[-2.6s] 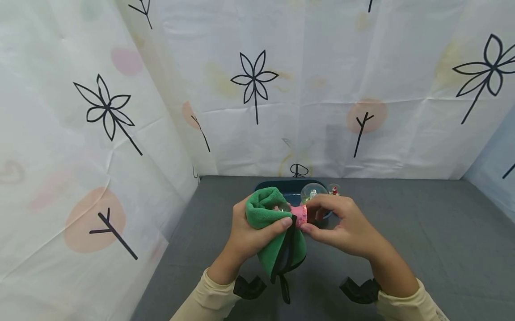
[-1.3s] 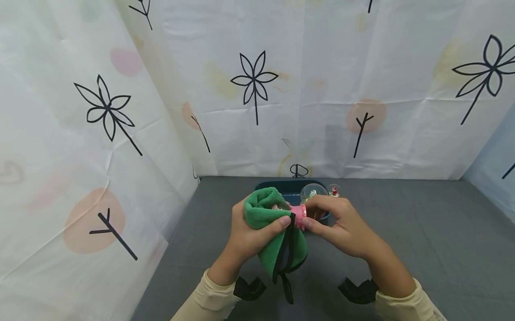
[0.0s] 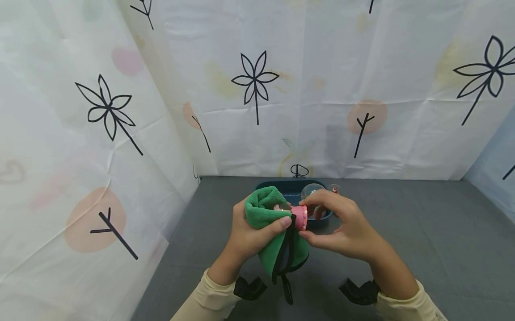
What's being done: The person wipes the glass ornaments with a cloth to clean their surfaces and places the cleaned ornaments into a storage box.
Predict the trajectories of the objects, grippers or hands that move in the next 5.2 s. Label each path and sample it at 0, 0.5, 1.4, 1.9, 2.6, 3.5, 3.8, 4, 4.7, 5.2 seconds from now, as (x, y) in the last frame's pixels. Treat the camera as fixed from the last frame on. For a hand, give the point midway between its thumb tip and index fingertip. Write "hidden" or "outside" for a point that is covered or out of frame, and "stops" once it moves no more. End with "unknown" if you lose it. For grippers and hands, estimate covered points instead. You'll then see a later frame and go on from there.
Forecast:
small snow globe with light pink base: (291, 215) (291, 215) (293, 214) (302, 218) (318, 206) (312, 206) (309, 211) (308, 212) (304, 213) (301, 213)
left hand: (284, 213) (284, 215) (286, 212) (288, 216) (287, 215) (287, 216) (289, 215) (291, 217) stops
right hand: (300, 221) (302, 219) (303, 214) (311, 220) (315, 207) (309, 208) (305, 212) (304, 213) (303, 215) (300, 216)

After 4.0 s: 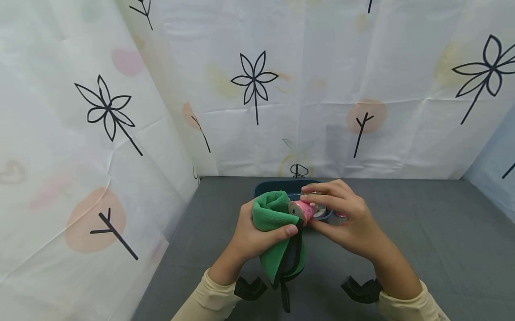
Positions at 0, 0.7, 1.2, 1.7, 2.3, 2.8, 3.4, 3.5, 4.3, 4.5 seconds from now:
small snow globe with light pink base: (308, 211) (304, 213) (301, 212) (298, 210) (299, 214) stops

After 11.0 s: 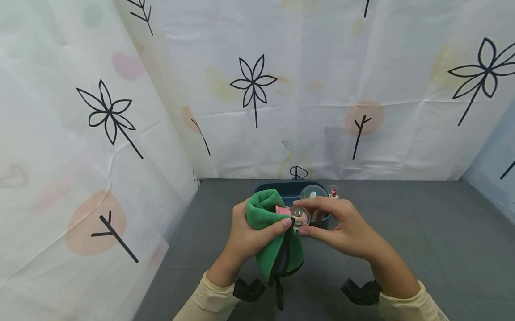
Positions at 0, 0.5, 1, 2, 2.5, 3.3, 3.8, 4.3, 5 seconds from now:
green cloth with black trim: (274, 233) (274, 230) (270, 227) (261, 221) (244, 212) (210, 206) (185, 205) (184, 206) (190, 206)
small snow globe with light pink base: (293, 215) (296, 211) (313, 196) (303, 203) (300, 206) (291, 209) (294, 207) (286, 208) (288, 211)
left hand: (282, 215) (283, 214) (279, 210) (268, 202) (251, 195) (215, 189) (188, 186) (187, 189) (197, 188)
right hand: (298, 220) (302, 216) (317, 199) (302, 204) (298, 209) (288, 210) (290, 206) (282, 209) (287, 210)

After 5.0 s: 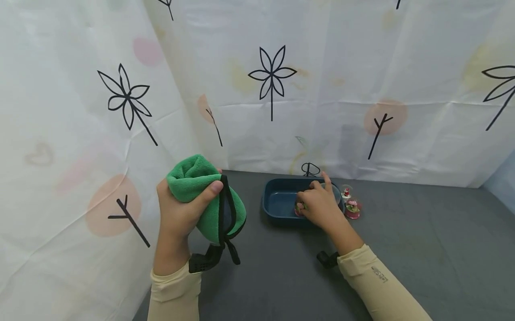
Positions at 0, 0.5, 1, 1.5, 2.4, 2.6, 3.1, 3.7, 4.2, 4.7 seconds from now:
green cloth with black trim: (208, 197) (211, 198) (213, 199) (217, 200) (225, 200) (227, 201) (238, 204) (249, 208) (255, 211) (255, 211)
small snow globe with dark pink base: (352, 209) (352, 209) (352, 209) (352, 209) (352, 209) (352, 209) (355, 208) (356, 207) (356, 207) (364, 196)
left hand: (214, 180) (218, 179) (221, 180) (226, 181) (234, 182) (238, 183) (248, 188) (259, 192) (266, 194) (266, 195)
right hand: (299, 207) (299, 202) (317, 178) (350, 177) (357, 196) (356, 202) (352, 208) (353, 211) (353, 211) (360, 202)

